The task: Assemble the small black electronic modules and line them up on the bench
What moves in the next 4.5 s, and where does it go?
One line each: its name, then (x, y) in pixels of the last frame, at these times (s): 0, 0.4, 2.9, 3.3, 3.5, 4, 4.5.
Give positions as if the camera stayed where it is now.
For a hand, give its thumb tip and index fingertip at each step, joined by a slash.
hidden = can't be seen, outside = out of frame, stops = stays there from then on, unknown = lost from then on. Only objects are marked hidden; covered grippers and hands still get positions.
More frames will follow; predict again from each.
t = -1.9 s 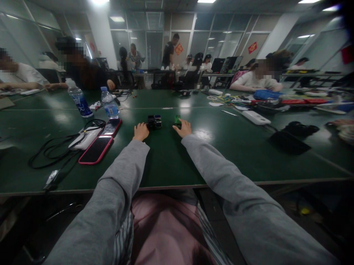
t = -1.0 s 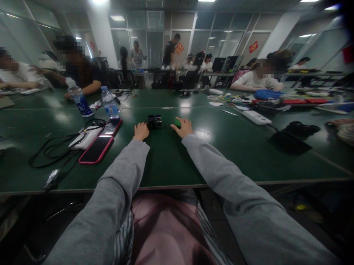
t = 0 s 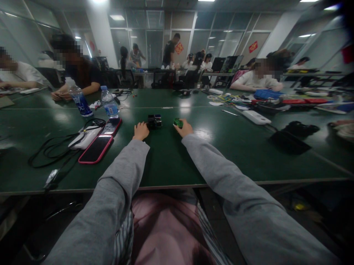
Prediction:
green circuit board: (178, 123) (178, 123) hidden (289, 138) stops

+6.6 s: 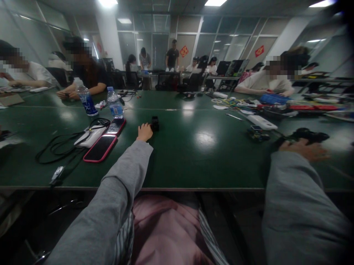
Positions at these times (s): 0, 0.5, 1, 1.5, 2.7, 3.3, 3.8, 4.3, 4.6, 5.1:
green circuit board: hidden (275, 149) (164, 135) stops
black rectangular module housing: hidden (272, 154) (164, 138) stops
black module casing: (155, 123) (155, 123) (155, 123) (155, 123) (175, 124) (245, 123) (261, 129) (251, 130) (246, 130) (174, 126)
left hand: (150, 129)/(151, 125) (150, 129)/(151, 126) (151, 129)/(152, 126) (151, 129)/(154, 126) (156, 135)/(163, 129) (156, 135)/(163, 129) (155, 135)/(163, 129) (156, 135)/(162, 129) (156, 135)/(163, 129) (158, 133)/(161, 122)

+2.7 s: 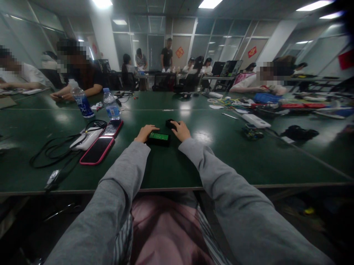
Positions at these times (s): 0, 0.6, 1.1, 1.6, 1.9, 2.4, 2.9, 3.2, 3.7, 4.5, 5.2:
green circuit board: (159, 136) (159, 136) (159, 136) (159, 136) (159, 136) (159, 136) (157, 137) (158, 137) (163, 132) (163, 131) (172, 127)
black rectangular module housing: (159, 140) (159, 140) (159, 140) (159, 140) (159, 140) (159, 140) (157, 140) (158, 140) (163, 135) (164, 134) (171, 130)
black module casing: (171, 124) (238, 122) (254, 128) (245, 129) (240, 129) (170, 126) (160, 130) (158, 129) stops
left hand: (153, 136)/(160, 129) (153, 136)/(159, 129) (152, 136)/(159, 130) (153, 135)/(159, 129) (153, 136)/(159, 130) (155, 134)/(157, 123) (154, 132)/(156, 128) (153, 133)/(155, 129) (150, 130)/(155, 127) (148, 130)/(154, 130) (152, 128)/(159, 123)
right hand: (173, 129)/(171, 122) (237, 125)/(244, 119) (254, 131)/(263, 124) unknown

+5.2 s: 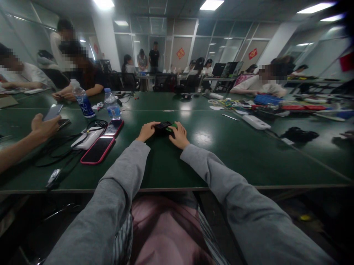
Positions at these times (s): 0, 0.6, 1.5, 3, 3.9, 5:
green circuit board: (173, 127) (173, 129) (172, 129) (172, 128) (171, 129) (166, 125)
left hand: (153, 128)/(160, 123) (158, 129)/(165, 125) (168, 128)/(165, 123) (160, 127)/(157, 122) (154, 123)/(152, 124) (166, 134)/(155, 119)

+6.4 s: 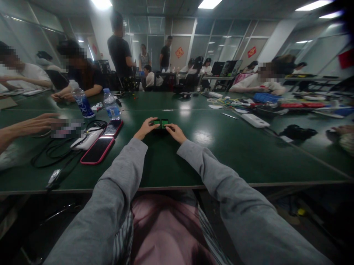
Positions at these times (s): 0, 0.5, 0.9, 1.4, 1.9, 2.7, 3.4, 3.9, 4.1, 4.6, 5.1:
left hand: (159, 126)/(157, 119) (160, 127)/(160, 124) (158, 128)/(159, 126) (159, 128)/(158, 128) (160, 129)/(159, 128) (160, 128)/(159, 128) (162, 127)/(160, 127) (166, 130)/(164, 128) (164, 127)/(163, 126) (154, 124)/(158, 122) (159, 123)/(159, 123)

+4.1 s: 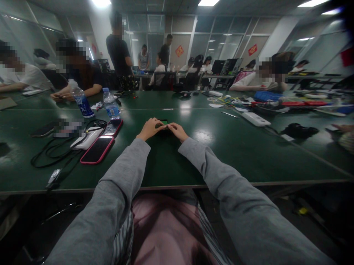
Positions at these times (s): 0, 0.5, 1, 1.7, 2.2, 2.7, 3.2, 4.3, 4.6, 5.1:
left hand: (164, 126)/(163, 125) (154, 123)/(158, 121) (159, 122)/(159, 122) (162, 125)/(158, 122) (162, 126)/(161, 125) (161, 126)/(160, 126) (161, 126)/(160, 126) (161, 126)/(159, 126) (161, 126)/(159, 126) (161, 131)/(157, 120)
right hand: (167, 125)/(166, 126) (167, 124)/(167, 123) (163, 130)/(164, 123) stops

